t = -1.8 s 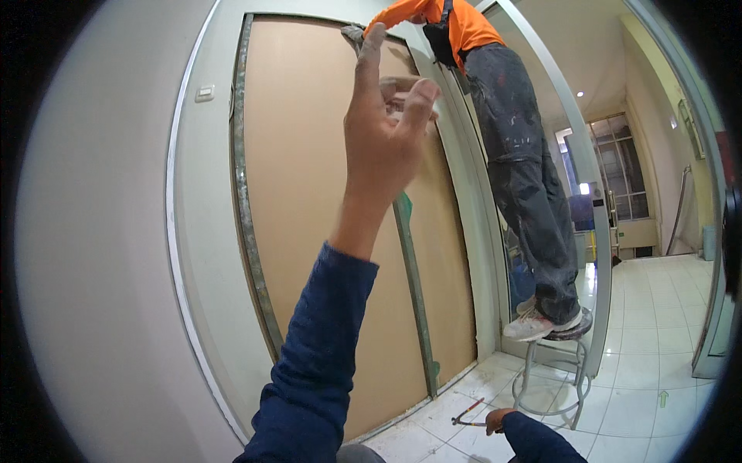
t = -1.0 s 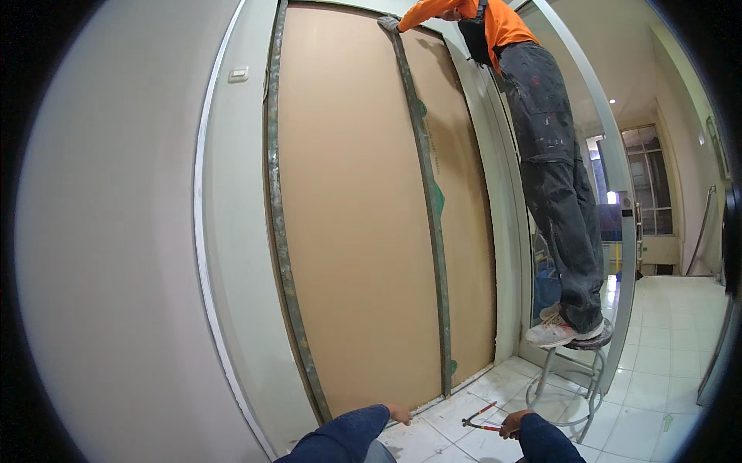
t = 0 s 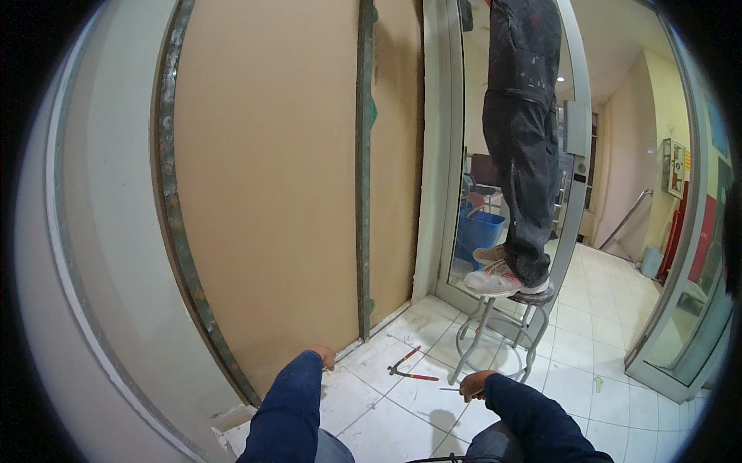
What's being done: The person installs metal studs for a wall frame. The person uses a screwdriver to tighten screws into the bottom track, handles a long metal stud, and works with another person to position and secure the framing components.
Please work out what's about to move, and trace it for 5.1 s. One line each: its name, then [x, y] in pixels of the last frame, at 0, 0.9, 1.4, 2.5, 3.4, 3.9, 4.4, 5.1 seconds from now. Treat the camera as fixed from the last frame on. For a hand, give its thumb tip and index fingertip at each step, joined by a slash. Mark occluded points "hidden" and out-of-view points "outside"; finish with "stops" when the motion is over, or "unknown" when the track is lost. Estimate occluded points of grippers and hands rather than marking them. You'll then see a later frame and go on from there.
yellow-handled screwdriver: [463, 390] [473, 397] [456, 396] [456, 396] [450, 393] [448, 391] [447, 392] [441, 381]
left hand: [332, 371]/[326, 365] [357, 356]/[350, 352] [331, 366]/[323, 361] [332, 365]/[333, 364] [150, 223]/[123, 208] [105, 224]/[89, 217] [271, 258]/[272, 250] [364, 397]/[365, 391]
right hand: [466, 401]/[466, 399] [479, 408]/[480, 407] [459, 406]/[462, 403] [458, 404]/[458, 402] [454, 399]/[457, 397] [453, 397]/[456, 396] [448, 398]/[452, 395] [442, 389]/[447, 388]

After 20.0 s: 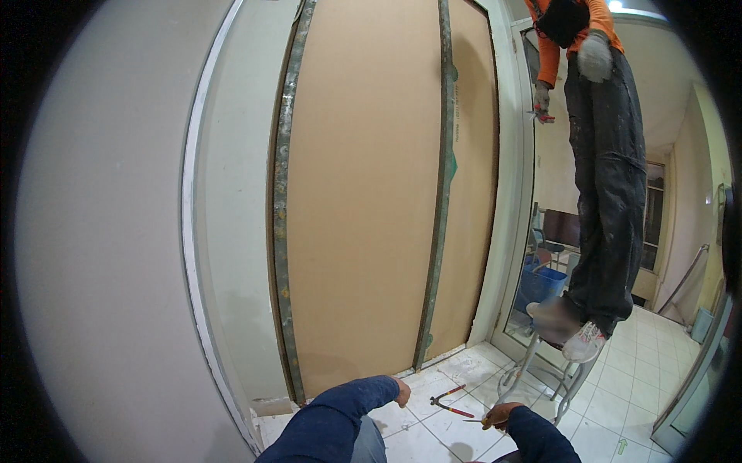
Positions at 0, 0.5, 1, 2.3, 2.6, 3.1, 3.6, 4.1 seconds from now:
yellow-handled screwdriver: [483, 421] [483, 421] [485, 425] [478, 423] [468, 425] [430, 450] [433, 459] [433, 459]
left hand: [400, 405]/[398, 402] [398, 405]/[397, 402] [397, 410]/[395, 405] [380, 407]/[381, 404] [391, 408]/[390, 406] [378, 425]/[378, 422] [382, 422]/[384, 418] [375, 420]/[376, 416]
right hand: [482, 429]/[487, 428] [481, 428]/[484, 426] [484, 432]/[488, 430] [483, 431]/[486, 430] [474, 431]/[479, 428] [438, 453]/[441, 453] [423, 453]/[425, 453] [419, 447]/[420, 447]

